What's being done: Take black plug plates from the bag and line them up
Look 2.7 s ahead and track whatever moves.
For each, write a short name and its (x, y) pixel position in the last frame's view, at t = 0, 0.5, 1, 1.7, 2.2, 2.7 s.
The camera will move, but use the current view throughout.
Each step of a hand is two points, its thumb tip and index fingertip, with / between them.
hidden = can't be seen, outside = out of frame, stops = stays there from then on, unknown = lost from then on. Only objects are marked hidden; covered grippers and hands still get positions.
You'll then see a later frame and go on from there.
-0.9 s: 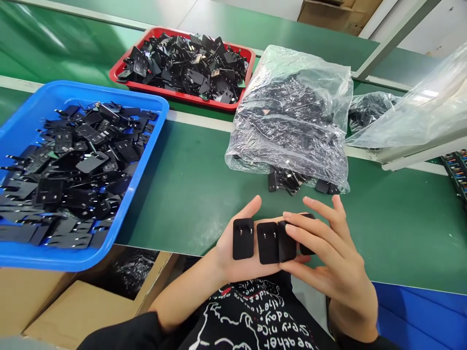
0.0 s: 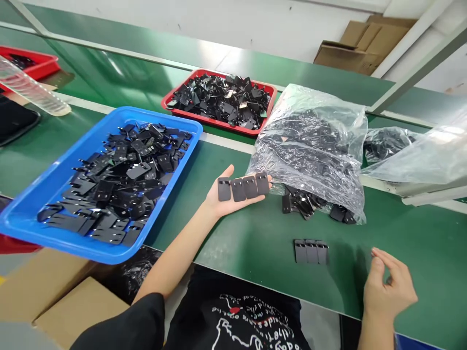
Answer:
set of four black plug plates: (243, 188) (242, 189) (243, 190) (273, 272) (260, 250) (242, 200)
left hand: (234, 164)/(265, 174) (234, 167)/(263, 176) (235, 170)/(264, 178) (256, 216)/(314, 246) (248, 208)/(297, 230) (232, 176)/(266, 187)
right hand: (379, 255)/(371, 248) (374, 249)/(366, 244) (373, 249)/(365, 244) (372, 248)/(364, 245) (371, 247)/(363, 244) (369, 248)/(361, 243)

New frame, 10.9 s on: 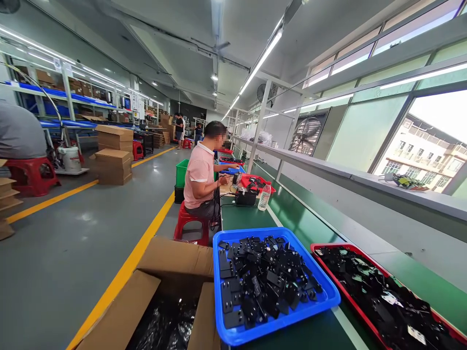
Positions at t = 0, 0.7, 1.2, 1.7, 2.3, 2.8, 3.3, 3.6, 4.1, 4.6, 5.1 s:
short row of black plug plates: hidden hidden hidden hidden outside (374, 299) hidden hidden hidden hidden hidden

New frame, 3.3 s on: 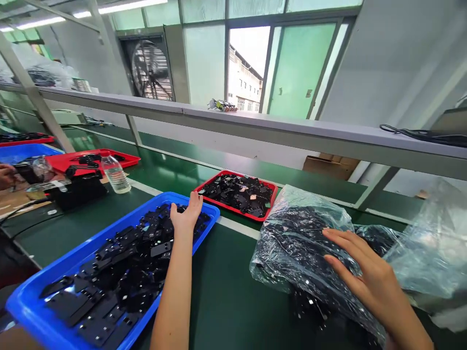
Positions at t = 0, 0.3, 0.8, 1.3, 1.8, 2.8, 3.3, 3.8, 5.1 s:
clear plastic bag of plug plates: (306, 245) (306, 245) (308, 237) (315, 230) (315, 233) (318, 244) stops
black plug plate: hidden hidden hidden hidden hidden hidden (243, 308) (232, 337) outside
black plug plate: hidden hidden hidden hidden hidden hidden (257, 326) (250, 332) outside
left hand: (175, 204)/(190, 195) (201, 192)/(204, 188) (310, 278)/(303, 261) (293, 230)/(303, 224) (286, 253)/(288, 236) (284, 331)/(288, 307) outside/(248, 322) (221, 330)/(229, 322) outside/(222, 331)
right hand: (329, 255)/(323, 236) (351, 258)/(343, 238) (311, 309)/(309, 280) (307, 237)/(314, 225) (294, 262)/(300, 243) outside/(314, 339) outside outside/(248, 338) outside

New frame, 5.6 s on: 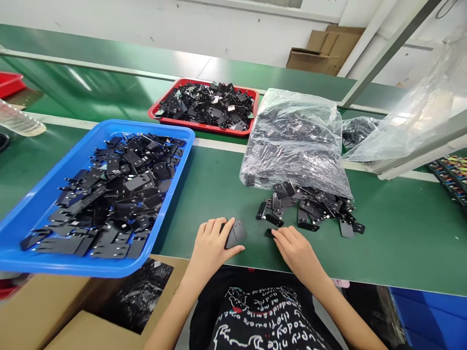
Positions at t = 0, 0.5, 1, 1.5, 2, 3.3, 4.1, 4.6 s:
black plug plate: (230, 236) hidden hidden hidden hidden (254, 235) stops
black plug plate: (238, 230) (247, 233) (252, 235) hidden hidden (264, 233) stops
black plug plate: (270, 233) (279, 237) (271, 231) (255, 235) (256, 235) hidden (232, 231) (232, 231)
black plug plate: hidden hidden hidden (260, 215) (270, 237) hidden hidden hidden
black plug plate: hidden hidden hidden hidden hidden (288, 237) (279, 242) (278, 242)
left hand: (239, 244)/(232, 220) (255, 247)/(245, 225) (257, 248)/(246, 226) (256, 246)/(248, 223) (256, 245)/(252, 223) (277, 253)/(275, 225) (281, 252)/(284, 233) (278, 250)/(281, 233)
right hand: (278, 237)/(270, 232) (285, 231)/(281, 225) (270, 250)/(265, 233) (265, 215)/(261, 215) (277, 224)/(275, 226) (302, 245)/(291, 246) (302, 241)/(298, 237) (307, 249)/(305, 244)

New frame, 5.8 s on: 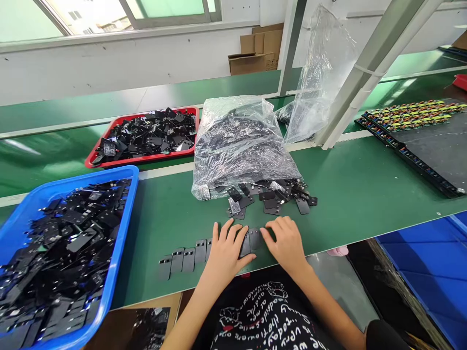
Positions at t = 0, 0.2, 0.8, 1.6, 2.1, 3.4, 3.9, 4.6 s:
black plug plate: hidden (271, 214) (263, 236) (271, 235) hidden hidden hidden hidden
black plug plate: hidden hidden hidden (282, 202) (292, 223) (278, 234) hidden hidden
black plug plate: hidden hidden hidden hidden (303, 204) (291, 231) (281, 232) (291, 234)
left hand: (252, 252)/(248, 229) (255, 248)/(251, 228) (261, 247)/(258, 223) (271, 246)/(268, 221) (271, 244)/(269, 227) (275, 242)/(274, 227) (282, 245)/(278, 222) (296, 246)/(289, 221)
right hand: (262, 228)/(265, 229) (275, 231)/(266, 222) (275, 220)/(266, 213) (278, 205)/(274, 197) (294, 220)/(295, 215) (298, 229)/(294, 230) (306, 197)/(306, 198) (309, 204)/(302, 199)

